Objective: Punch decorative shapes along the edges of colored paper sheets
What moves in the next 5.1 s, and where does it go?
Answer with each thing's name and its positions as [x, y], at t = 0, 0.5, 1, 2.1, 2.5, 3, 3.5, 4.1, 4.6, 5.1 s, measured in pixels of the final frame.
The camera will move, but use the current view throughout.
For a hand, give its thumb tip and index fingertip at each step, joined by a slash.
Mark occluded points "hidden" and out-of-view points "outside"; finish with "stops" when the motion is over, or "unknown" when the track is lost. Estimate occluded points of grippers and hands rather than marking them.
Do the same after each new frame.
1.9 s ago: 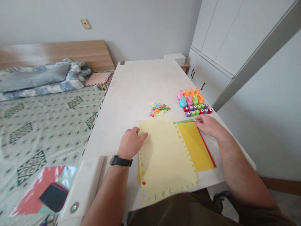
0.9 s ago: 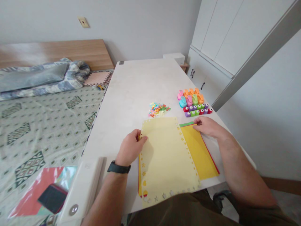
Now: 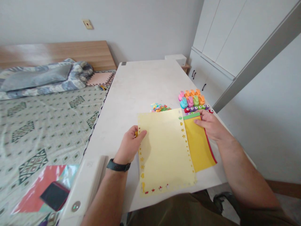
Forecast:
pale yellow paper sheet with punched edges: [164, 151] [162, 133] [161, 133] [155, 133] [157, 132] [156, 137] [163, 137] [154, 129] [141, 116] [165, 133]
stack of colored paper with bright yellow top sheet: [198, 143] [207, 136] [206, 136] [199, 152] [185, 169] [185, 170] [192, 168] [201, 161] stops
left hand: [148, 131]/[146, 131] [139, 125]/[134, 123] [133, 136]/[130, 134] [127, 126]/[125, 121] [134, 126]/[132, 124] [136, 127]/[134, 127] [147, 123]/[145, 122] [134, 121]/[134, 119] [121, 117]/[122, 116] [142, 122]/[140, 121]
right hand: [194, 120]/[195, 115] [209, 113]/[212, 107] [206, 118]/[208, 111] [195, 123]/[191, 117] [193, 136]/[191, 134] [200, 136]/[199, 133] stops

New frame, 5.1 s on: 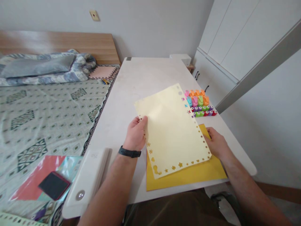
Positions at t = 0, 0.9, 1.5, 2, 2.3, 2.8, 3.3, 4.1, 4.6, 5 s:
pale yellow paper sheet with punched edges: [171, 130] [178, 146] [179, 155] [178, 157] [177, 155] stops
pink craft punch: [187, 94] [187, 94] [187, 94] [185, 96] [183, 91] [165, 106] [168, 108] [167, 115] stops
left hand: [149, 117]/[147, 117] [162, 124]/[162, 123] [167, 126]/[168, 125] stops
right hand: [202, 135]/[202, 133] [196, 127]/[195, 127] [193, 97]/[195, 96] [185, 94]/[188, 91] [183, 89]/[186, 87] [166, 103]/[171, 101] [167, 107]/[166, 104] [167, 114]/[165, 113] [162, 111]/[165, 116] [166, 107]/[164, 113]

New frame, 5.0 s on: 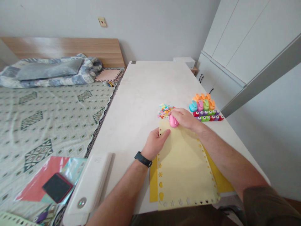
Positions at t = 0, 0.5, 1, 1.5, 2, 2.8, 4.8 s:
pale yellow paper sheet with punched edges: [184, 161] [185, 161] [185, 161] [185, 161] [185, 161] [185, 161] [183, 171]
pink craft punch: [173, 121] [173, 122] [173, 123] [173, 123] [174, 123] [176, 116] [128, 113]
right hand: [171, 112]/[169, 117] [169, 111]/[171, 119] [169, 111]/[171, 119] [172, 111]/[171, 118] [172, 111]/[171, 118] [176, 106]/[173, 111] [121, 110]/[128, 112]

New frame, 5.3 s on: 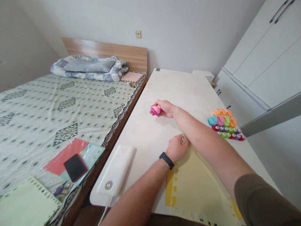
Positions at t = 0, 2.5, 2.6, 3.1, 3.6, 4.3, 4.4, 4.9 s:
pale yellow paper sheet with punched edges: [201, 182] [199, 184] [201, 180] [202, 175] [203, 175] [203, 174] stops
pink craft punch: [156, 110] [145, 108] stops
orange craft punch: [216, 112] [216, 112] [216, 112] [216, 112] [215, 112] [203, 119] [202, 122] [205, 125]
right hand: [154, 105]/[153, 108] [148, 107]/[149, 100] [157, 103]/[157, 97] [215, 107]/[218, 106] [214, 109]/[216, 109] [206, 118]/[207, 115] [204, 120]/[205, 117] [208, 123]/[206, 119]

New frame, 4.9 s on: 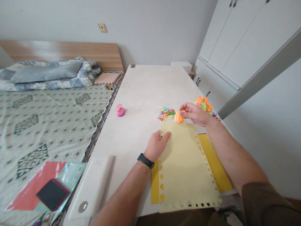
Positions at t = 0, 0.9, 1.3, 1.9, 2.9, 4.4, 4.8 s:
orange craft punch: [179, 117] [180, 120] [179, 121] [179, 121] [179, 117] [181, 110] [179, 110]
left hand: [171, 133]/[173, 133] [171, 132]/[172, 132] [171, 132]/[172, 131] [171, 132]/[172, 131] [171, 132]/[172, 131] [170, 131]/[171, 131] [177, 139]/[175, 145]
right hand: [181, 114]/[181, 111] [180, 118]/[179, 114] [178, 121]/[174, 117] [176, 120]/[175, 118] [178, 115]/[176, 113] [182, 106]/[182, 106] [182, 106]/[182, 105]

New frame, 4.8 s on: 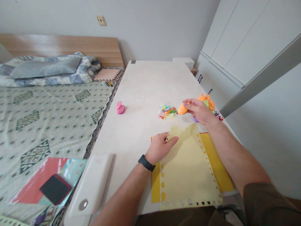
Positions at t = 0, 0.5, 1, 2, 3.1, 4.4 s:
pale yellow paper sheet with punched edges: [187, 166] [187, 168] [186, 169] [187, 175] [184, 177] [187, 168]
orange craft punch: [182, 109] [181, 110] [176, 112] [127, 108] [123, 109] [124, 109]
left hand: [178, 139]/[176, 144] [183, 150]/[182, 150] [182, 149]/[180, 151] [177, 140]/[174, 147] [176, 140]/[175, 143] [177, 138]/[176, 142]
right hand: [184, 104]/[184, 103] [183, 106]/[182, 104] [180, 107]/[184, 107] [128, 104]/[132, 104] [124, 108]/[128, 109] [202, 96]/[205, 97]

